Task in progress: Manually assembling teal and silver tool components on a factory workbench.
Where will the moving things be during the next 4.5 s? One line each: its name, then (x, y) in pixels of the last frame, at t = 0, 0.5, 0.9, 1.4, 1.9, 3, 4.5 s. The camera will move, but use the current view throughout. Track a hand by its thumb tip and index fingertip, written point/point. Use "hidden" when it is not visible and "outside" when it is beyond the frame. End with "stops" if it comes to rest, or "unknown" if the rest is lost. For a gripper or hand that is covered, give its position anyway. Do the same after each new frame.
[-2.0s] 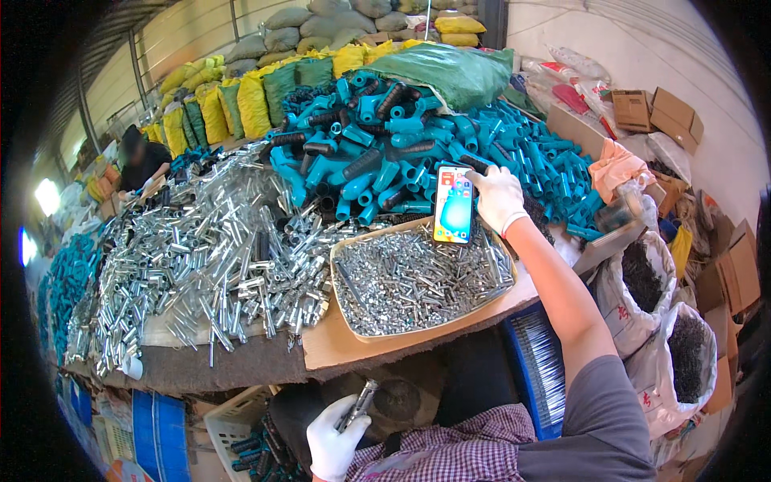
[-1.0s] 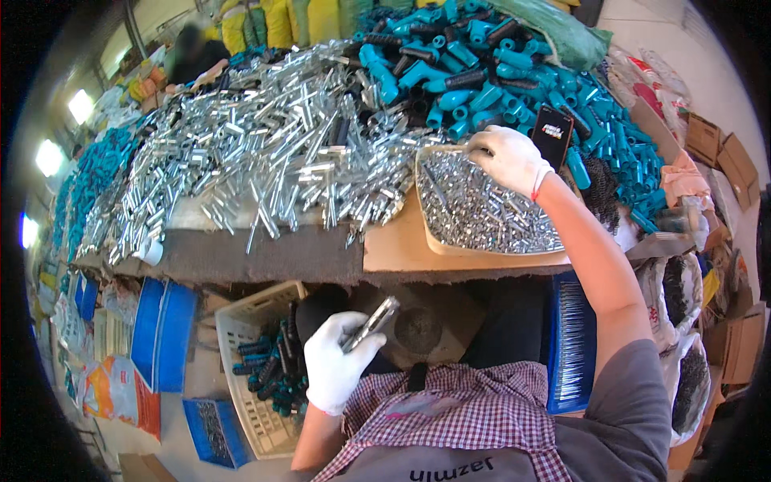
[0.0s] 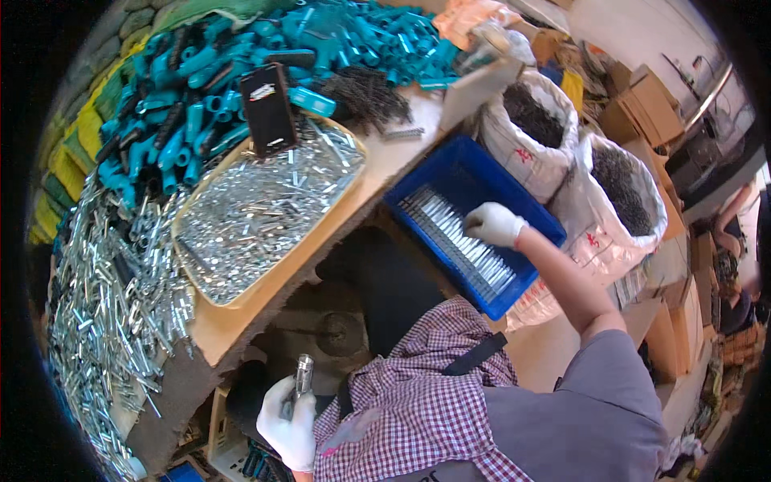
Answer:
silver slotted metal tool body: (302, 380) (315, 380) (311, 383) (262, 408) (267, 396) (305, 405) (307, 398)
thin silver plunger rod: hidden hidden (457, 240) (304, 391) (312, 384) (319, 347) (312, 368)
left hand: (302, 399)/(291, 384) (320, 401)/(306, 384) (314, 400)/(299, 383) (281, 422)/(251, 409) (280, 414)/(263, 397) (321, 416)/(297, 402) (317, 412)/(297, 401)
right hand: (465, 237)/(463, 235) (479, 277)/(470, 271) (454, 250)/(455, 241) (312, 398)/(292, 391) (319, 389)/(309, 376) (321, 359)/(316, 348) (315, 250)/(300, 244)

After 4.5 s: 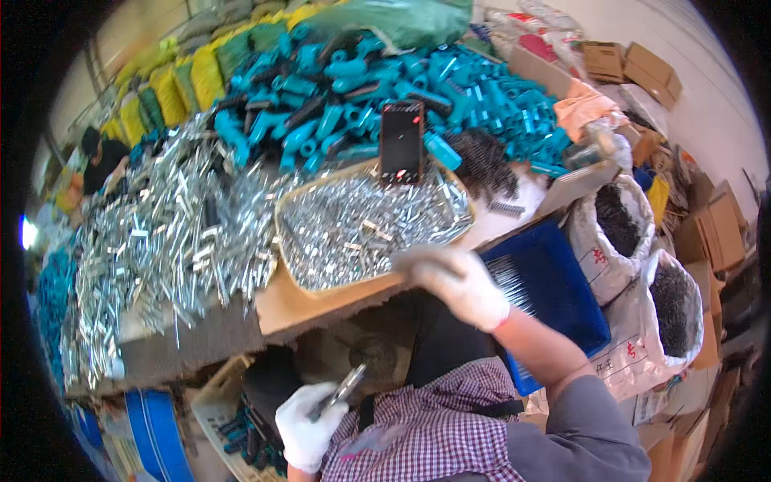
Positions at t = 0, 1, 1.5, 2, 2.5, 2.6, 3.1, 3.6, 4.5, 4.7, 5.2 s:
silver slotted metal tool body: (341, 392) (351, 372) (339, 358) (342, 407) (334, 415) (341, 423) hidden hidden hidden hidden hidden
thin silver plunger rod: (359, 370) (366, 353) (357, 336) hidden hidden hidden hidden hidden hidden hidden hidden
teal plastic handle housing: hidden hidden (437, 186) (399, 362) (375, 392) (377, 399) (375, 400) (358, 383) (344, 404) (345, 403) (354, 411)
left hand: (344, 407)/(330, 391) (350, 388)/(338, 370) (341, 379)/(329, 361) (349, 421)/(336, 399) (365, 423)/(342, 392) (373, 431)/(351, 398) (388, 417)/(367, 381) (364, 412)/(343, 378) (355, 418)/(340, 391) (355, 417)/(342, 391) (366, 420)/(353, 401)
right hand: (416, 275)/(402, 264) (491, 105)/(509, 103) (464, 183)/(461, 177) (413, 365)/(408, 348) (385, 398)/(383, 379) (383, 398)/(384, 386) (374, 377)/(368, 364) (365, 241)/(371, 233) (364, 394)/(358, 388) (366, 394)/(361, 387) (370, 400)/(368, 393)

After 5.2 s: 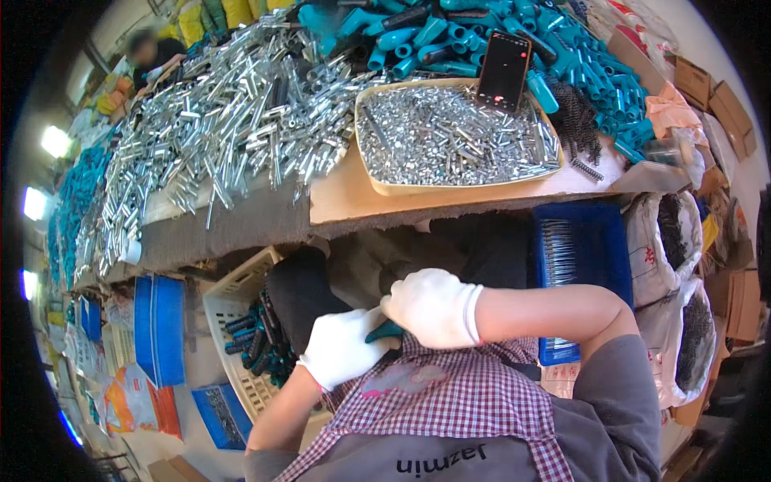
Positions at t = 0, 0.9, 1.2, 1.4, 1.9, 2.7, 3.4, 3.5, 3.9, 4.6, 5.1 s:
teal plastic handle housing: (387, 330) (387, 323) (396, 322) (397, 316) (406, 314) (407, 314) (411, 313) (411, 314) (407, 311) (413, 295) (406, 284)
left hand: (396, 343)/(388, 319) (396, 337)/(391, 304) (394, 343)/(387, 306) (393, 343)/(384, 301) (398, 347)/(389, 305) (400, 345)/(391, 304) (402, 343)/(395, 302) (402, 343)/(395, 302) (399, 340)/(392, 300) (403, 328)/(395, 283) (393, 316)/(388, 278)
right hand: (409, 321)/(407, 314) (411, 316)/(418, 304) (407, 297)/(413, 289) (427, 272)/(422, 278) (406, 302)/(395, 310) (404, 301)/(394, 305) (403, 301)/(394, 307) (404, 302)/(396, 309) (416, 310)/(399, 312) (416, 294)/(411, 301) (403, 300)/(402, 288)

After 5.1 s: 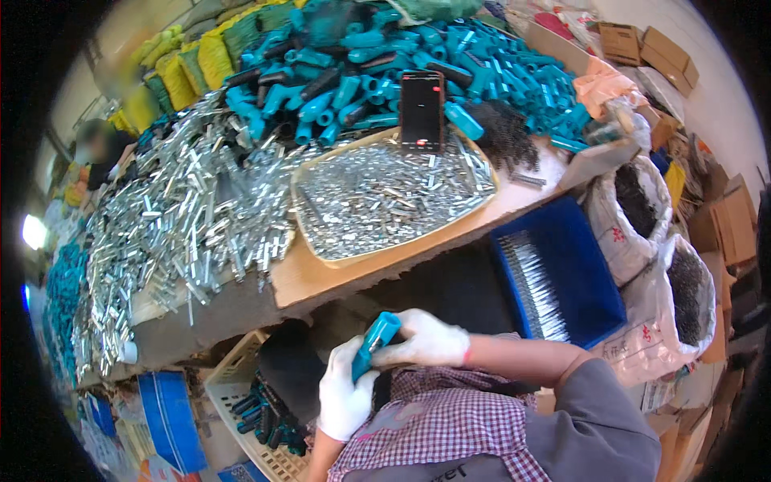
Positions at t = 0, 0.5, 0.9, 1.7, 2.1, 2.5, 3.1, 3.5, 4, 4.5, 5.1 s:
silver slotted metal tool body: hidden hidden hidden hidden hidden hidden hidden hidden hidden (271, 397) (292, 398)
teal plastic handle housing: (376, 343) (363, 348) (358, 345) (350, 353) (351, 361) (355, 359) (347, 332) (312, 316) (278, 339) (239, 349) (263, 345)
black ribbed grip sleeve: (224, 190) (224, 190) (224, 190) (224, 190) (224, 190) (224, 190) (224, 190) (224, 190) (224, 190) (234, 221) (256, 272)
left hand: (373, 373)/(358, 342) (367, 375)/(344, 347) (364, 373)/(337, 344) (358, 370)/(329, 317) (364, 373)/(335, 320) (370, 369)/(342, 330) (355, 358)/(335, 332) (325, 344)/(311, 320) (280, 364)/(283, 336) (232, 370)/(252, 346) (255, 363)/(271, 335)
right hand: (375, 359)/(374, 348) (358, 223)/(366, 217) (349, 223)/(348, 212) (352, 336)/(353, 326) (365, 356)/(356, 338) (380, 353)/(362, 337) (366, 198)/(366, 195) (322, 330)/(327, 315) (276, 351)/(276, 317) (227, 188)/(218, 189) (272, 273)/(243, 246)

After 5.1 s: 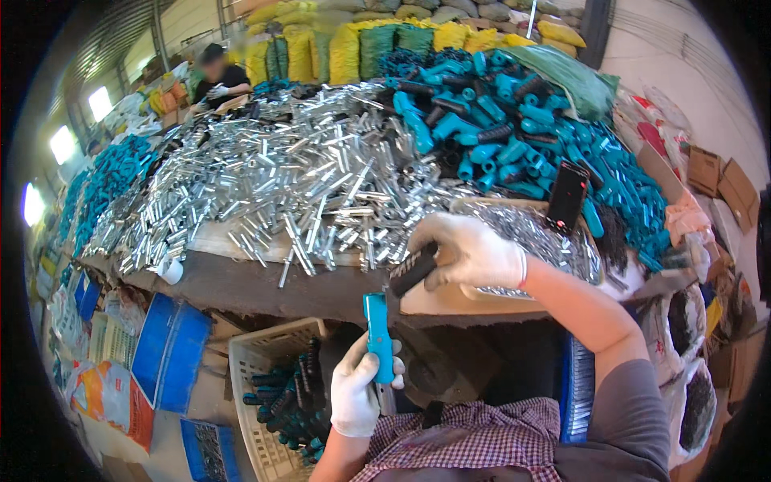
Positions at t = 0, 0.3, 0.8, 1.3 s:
silver slotted metal tool body: (385, 398) (434, 419) hidden hidden
teal plastic handle housing: (378, 339) (450, 374) (481, 366) (493, 363)
black ribbed grip sleeve: (413, 271) (463, 339) (472, 372) (484, 369)
left hand: (371, 353)/(382, 332) (444, 375)/(453, 357) (489, 382)/(476, 357) (499, 378)/(485, 358)
right hand: (432, 279)/(416, 243) (483, 332)/(468, 300) (577, 307)/(577, 291) (609, 281)/(615, 277)

